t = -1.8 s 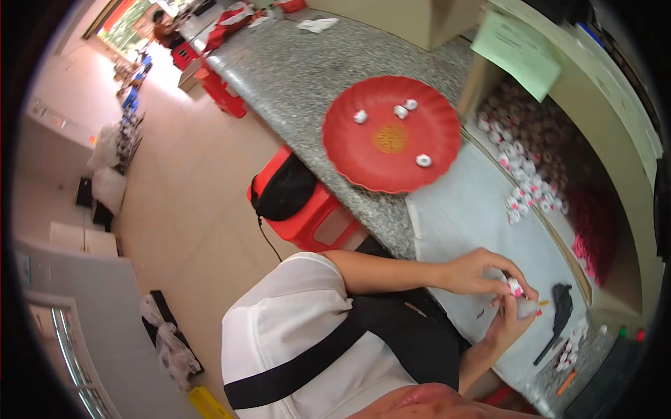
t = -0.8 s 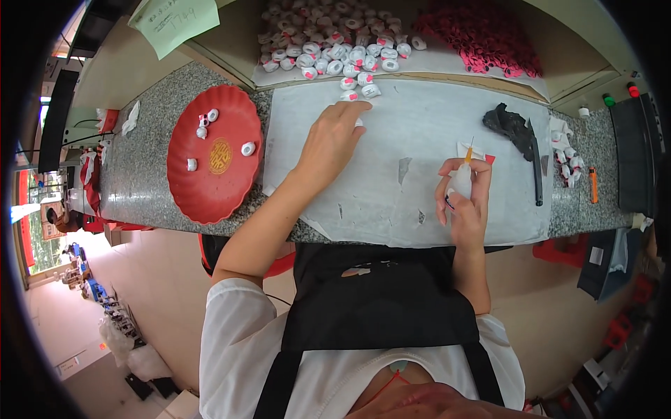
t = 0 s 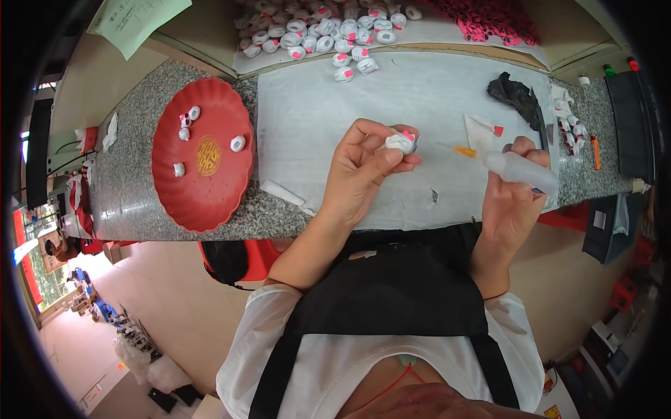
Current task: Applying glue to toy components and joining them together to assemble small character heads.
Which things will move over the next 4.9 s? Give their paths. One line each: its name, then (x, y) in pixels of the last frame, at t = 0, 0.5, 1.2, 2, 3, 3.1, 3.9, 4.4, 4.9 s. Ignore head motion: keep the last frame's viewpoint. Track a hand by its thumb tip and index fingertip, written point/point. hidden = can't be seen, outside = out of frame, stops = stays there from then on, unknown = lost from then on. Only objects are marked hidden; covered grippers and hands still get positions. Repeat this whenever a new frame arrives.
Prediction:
glue bottle with orange nozzle: (516, 170) (457, 216) (464, 211) (452, 212) (486, 67) (487, 44) (506, 110) (469, 159) (459, 168)
white toy head with pink bow: (401, 144) (390, 150) (396, 149) (399, 153) (382, 135) (382, 135) (394, 145) (405, 148) (409, 156)
tiny pink toy sunglasses: hidden hidden hidden hidden hidden hidden (471, 91) (419, 164) (411, 166)
left hand: (394, 156)/(393, 127) (389, 167)/(383, 129) (394, 167)/(390, 129) (398, 171)/(397, 139) (383, 151)/(374, 113) (382, 155)/(373, 117) (391, 165)/(383, 130) (409, 163)/(408, 135) (410, 174)/(410, 144)
right hand: (516, 186)/(527, 157) (432, 232)/(476, 208) (431, 223)/(477, 206) (426, 224)/(468, 204) (472, 75)/(476, 57) (475, 51)/(478, 37) (478, 97)/(476, 89) (432, 166)/(438, 157) (421, 170)/(430, 161)

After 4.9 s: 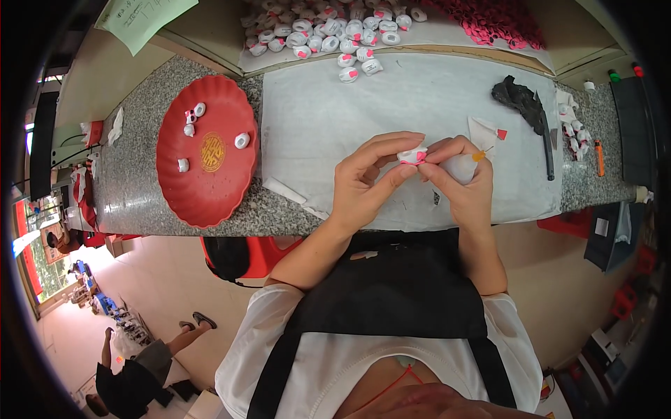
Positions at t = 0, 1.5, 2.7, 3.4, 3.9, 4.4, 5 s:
glue bottle with orange nozzle: (461, 167) (448, 174) (453, 183) (502, 154) (457, 192) (446, 197) (445, 199)
white toy head with pink bow: (412, 155) (419, 173) (189, 109) stops
white toy head with pink bow: (348, 74) (348, 74) (350, 88) (398, 129) (393, 136) stops
tiny pink toy sunglasses: (413, 163) (410, 184) hidden hidden hidden hidden hidden
left hand: (412, 172)/(412, 142) (402, 189)/(404, 165) (340, 106)/(343, 84) (392, 136)/(397, 116) (390, 150)/(380, 115) (385, 156)/(377, 120) (390, 158)/(384, 122)
right hand: (423, 168)/(432, 159) (417, 188)/(413, 163) (451, 192)/(450, 151) (505, 170)/(510, 147) (430, 201)/(473, 182) (419, 213)/(460, 187) unknown

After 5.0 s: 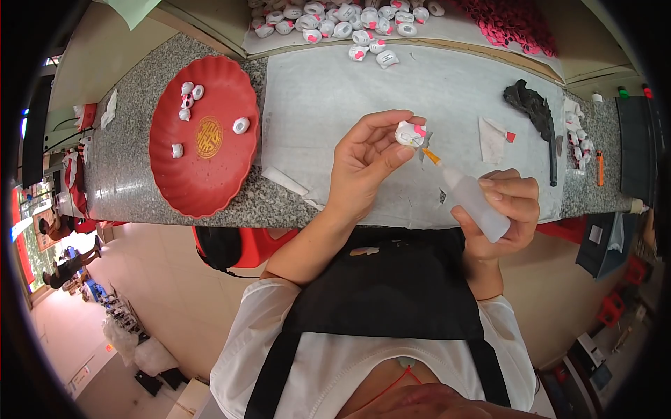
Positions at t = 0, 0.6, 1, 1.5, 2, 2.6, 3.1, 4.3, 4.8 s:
glue bottle with orange nozzle: (473, 201) (473, 203) (489, 193) (519, 39) (491, 39) (482, 116) (476, 146) (480, 162) (478, 171)
white toy head with pink bow: (410, 133) (412, 139) (421, 130) (403, 126) (407, 132) (416, 139) (430, 147) (431, 149) (443, 171)
tiny pink toy sunglasses: hidden hidden hidden hidden hidden (444, 109) (443, 128) (434, 158) (444, 179)
left hand: (412, 151)/(407, 113) (416, 157)/(413, 123) (421, 147)/(420, 115) (406, 145)/(397, 107) (411, 150)/(403, 114) (417, 157)/(412, 118) (429, 166)/(430, 128) (431, 167)/(431, 136) (433, 181)/(441, 158)

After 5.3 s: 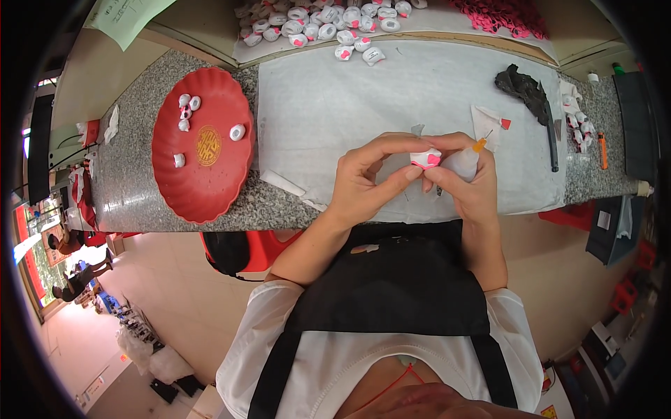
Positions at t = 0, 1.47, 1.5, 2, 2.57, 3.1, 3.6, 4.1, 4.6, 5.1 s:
glue bottle with orange nozzle: (463, 161) (455, 157) (455, 156) (455, 162) (445, 177) (464, 171) (477, 140) (492, 138) (500, 159) (462, 197)
white toy head with pink bow: (426, 158) (425, 154) (424, 153) (418, 160) (364, 124) (175, 153) stops
white toy head with pink bow: (373, 56) (373, 56) (373, 56) (373, 56) (373, 56) (382, 66) (406, 116) (399, 132) (388, 131) (394, 135)
left hand: (415, 172)/(423, 147) (408, 167)/(415, 141) (408, 167)/(414, 141) (402, 174)/(405, 150) (320, 163)/(315, 140) (370, 85)/(386, 75) (407, 131)/(424, 117) (387, 126)/(399, 115) (376, 139)/(384, 116) (391, 152)/(383, 115)
right hand: (430, 173)/(427, 144) (425, 167)/(420, 138) (425, 167)/(420, 138) (415, 178)/(415, 149) (411, 180)/(413, 138) (459, 177)/(460, 140) (473, 143)/(473, 112) (496, 152)/(500, 114) (501, 174)/(519, 140) (425, 217)/(483, 188)

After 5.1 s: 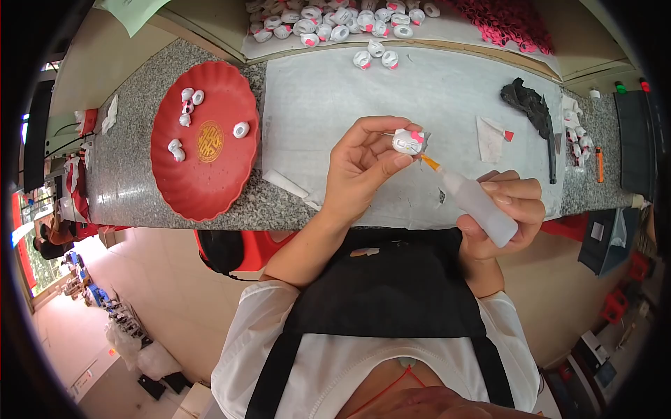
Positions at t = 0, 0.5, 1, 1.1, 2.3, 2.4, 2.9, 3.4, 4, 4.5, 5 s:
glue bottle with orange nozzle: (479, 206) (479, 206) (481, 207) (482, 204) (478, 203) (476, 204) (485, 194) (506, 41) (503, 149) (485, 153) (473, 153)
white toy head with pink bow: (408, 141) (410, 144) (411, 142) (411, 143) (411, 147) (411, 149) (414, 138) (380, 130) (387, 137) (419, 147) (426, 151)
tiny pink toy sunglasses: hidden hidden hidden hidden hidden hidden hidden hidden (453, 132) (438, 147) (426, 158)
left hand: (409, 159)/(403, 121) (411, 161)/(406, 124) (411, 159)/(407, 123) (411, 160)/(407, 123) (413, 166)/(411, 131) (414, 165)/(413, 134) (415, 157)/(413, 122) (388, 148)/(375, 110) (396, 154)/(387, 119) (419, 167)/(413, 126) (418, 163)/(419, 136)
right hand: (442, 224)/(500, 198) (453, 229)/(498, 196) (446, 219)/(501, 199) (446, 217)/(501, 198) (445, 215)/(499, 195) (442, 214)/(496, 194) (458, 202)/(508, 188) (494, 44)/(498, 34) (464, 137)/(464, 131) (452, 149)/(454, 146) (440, 159)/(445, 155)

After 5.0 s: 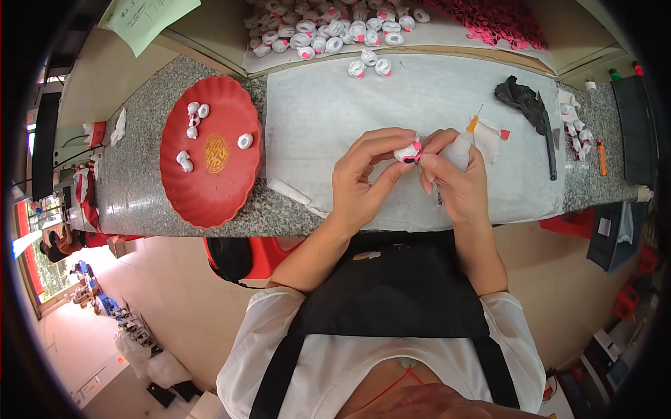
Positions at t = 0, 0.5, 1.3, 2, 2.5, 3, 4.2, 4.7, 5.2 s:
glue bottle with orange nozzle: (457, 152) (447, 166) (449, 166) (444, 182) (460, 160) (477, 153) (466, 197) stops
white toy head with pink bow: (407, 152) (412, 159) (420, 165) (426, 172) (299, 150) (205, 142) stops
white toy head with pink bow: (356, 68) (356, 68) (356, 68) (356, 68) (356, 68) (372, 103) (401, 140) (404, 141) (406, 143)
left hand: (406, 164)/(404, 138) (407, 170)/(407, 144) (405, 176)/(411, 153) (400, 202)/(403, 180) (337, 74)/(325, 57) (383, 119)/(379, 99) (399, 155)/(392, 119) (401, 158)/(395, 120) (403, 161)/(398, 123)
right hand: (425, 159)/(430, 155) (414, 173)/(417, 145) (419, 176)/(415, 150) (415, 192)/(412, 165) (458, 169)/(452, 127) (474, 177)/(476, 130) (444, 216)/(483, 189) (450, 217)/(489, 191) (443, 220)/(486, 193)

